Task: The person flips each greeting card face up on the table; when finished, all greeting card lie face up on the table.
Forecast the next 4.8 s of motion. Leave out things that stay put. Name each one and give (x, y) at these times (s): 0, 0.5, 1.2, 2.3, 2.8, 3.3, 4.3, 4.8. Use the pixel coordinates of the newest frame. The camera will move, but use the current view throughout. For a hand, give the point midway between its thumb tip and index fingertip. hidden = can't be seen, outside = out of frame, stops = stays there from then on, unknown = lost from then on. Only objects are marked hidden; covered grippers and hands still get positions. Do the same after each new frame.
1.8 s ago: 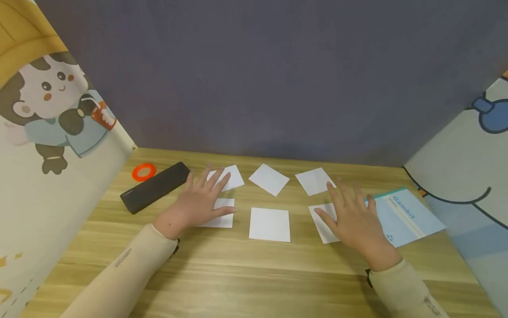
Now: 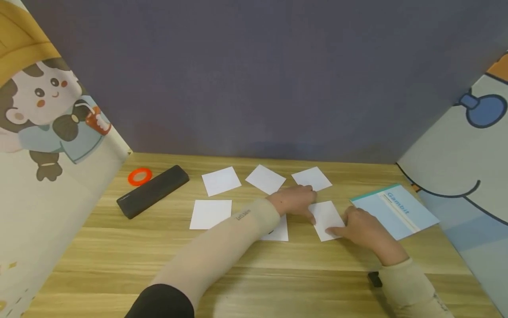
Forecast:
white greeting card: (326, 221) (328, 221) (328, 221) (329, 219) (331, 214) (332, 206) (335, 197) (339, 199)
left hand: (317, 214) (319, 216) (315, 215) (315, 207) (320, 203) (320, 197) (324, 192) (325, 192)
right hand: (341, 232) (341, 232) (341, 232) (345, 227) (347, 219) (348, 214) (351, 201) (358, 204)

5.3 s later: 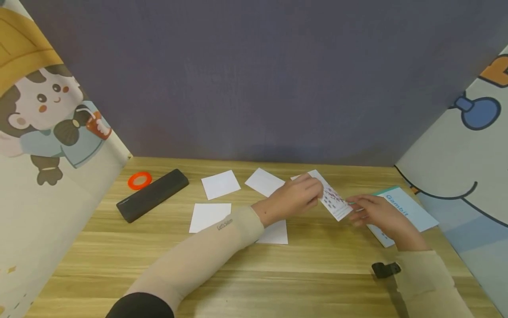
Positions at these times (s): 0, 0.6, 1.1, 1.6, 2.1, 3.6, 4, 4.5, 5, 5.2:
white greeting card: (335, 203) (336, 206) (336, 209) (337, 210) (337, 210) (332, 211) (327, 216) (321, 222) stops
left hand: (322, 196) (323, 199) (323, 203) (322, 207) (322, 203) (316, 205) (313, 209) (308, 212) (309, 217) (309, 217)
right hand: (356, 200) (348, 195) (346, 197) (344, 199) (346, 200) (346, 202) (341, 210) (339, 221) stops

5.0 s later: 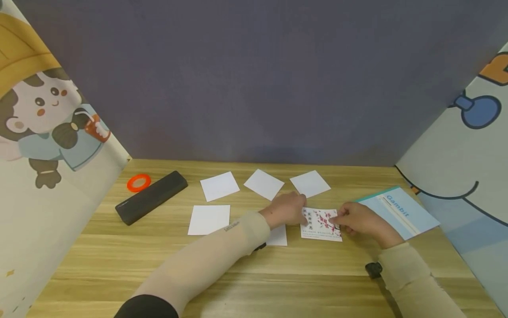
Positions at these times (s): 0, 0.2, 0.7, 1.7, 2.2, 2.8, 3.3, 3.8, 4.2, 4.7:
left hand: (308, 218) (308, 218) (308, 220) (309, 199) (306, 188) (308, 193) (306, 194) (308, 193) (306, 189) (303, 185)
right hand: (339, 224) (339, 224) (340, 225) (336, 203) (329, 188) (326, 184) (323, 183) (322, 182) (323, 183) (326, 184)

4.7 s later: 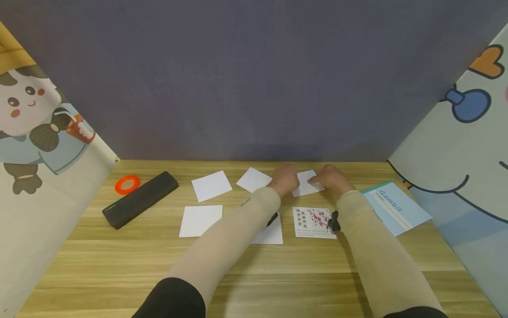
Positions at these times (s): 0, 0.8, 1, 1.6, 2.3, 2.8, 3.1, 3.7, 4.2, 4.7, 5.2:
white greeting card: (306, 183) (307, 184) (307, 183) (308, 181) (305, 173) (304, 168) (305, 166) (307, 160) (310, 160) (311, 160) (315, 163)
left hand: (297, 183) (293, 181) (292, 180) (290, 179) (288, 165) (288, 157) (289, 154) (295, 153) (301, 158) (300, 162) (301, 167)
right hand: (319, 181) (322, 180) (322, 179) (322, 178) (322, 170) (322, 163) (323, 161) (325, 158) (325, 155) (322, 159) (323, 163)

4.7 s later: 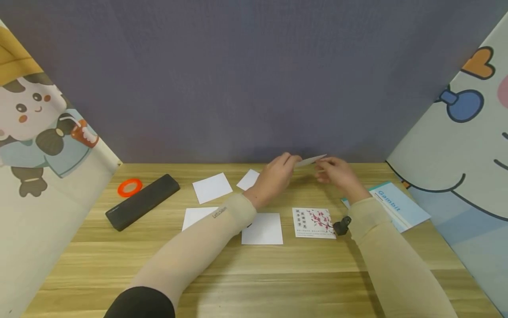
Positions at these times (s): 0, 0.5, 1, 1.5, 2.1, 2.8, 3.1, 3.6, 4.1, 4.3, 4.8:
white greeting card: (310, 161) (313, 163) (309, 169) (305, 174) (302, 176) (300, 174) (300, 174) (302, 181) stops
left hand: (299, 163) (299, 168) (299, 177) (297, 182) (295, 183) (287, 177) (281, 175) (265, 176) (260, 179) (259, 182) (257, 185)
right hand: (321, 160) (321, 164) (319, 165) (316, 169) (314, 170) (316, 168) (316, 169) (319, 176) (320, 181) (321, 182) (318, 180)

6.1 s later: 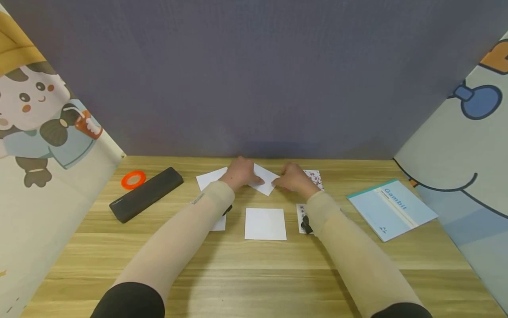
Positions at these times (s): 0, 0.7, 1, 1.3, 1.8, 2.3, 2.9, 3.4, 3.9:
left hand: (258, 179) (258, 177) (256, 176) (253, 177) (248, 178) (249, 171) (251, 172) (250, 171) (249, 167)

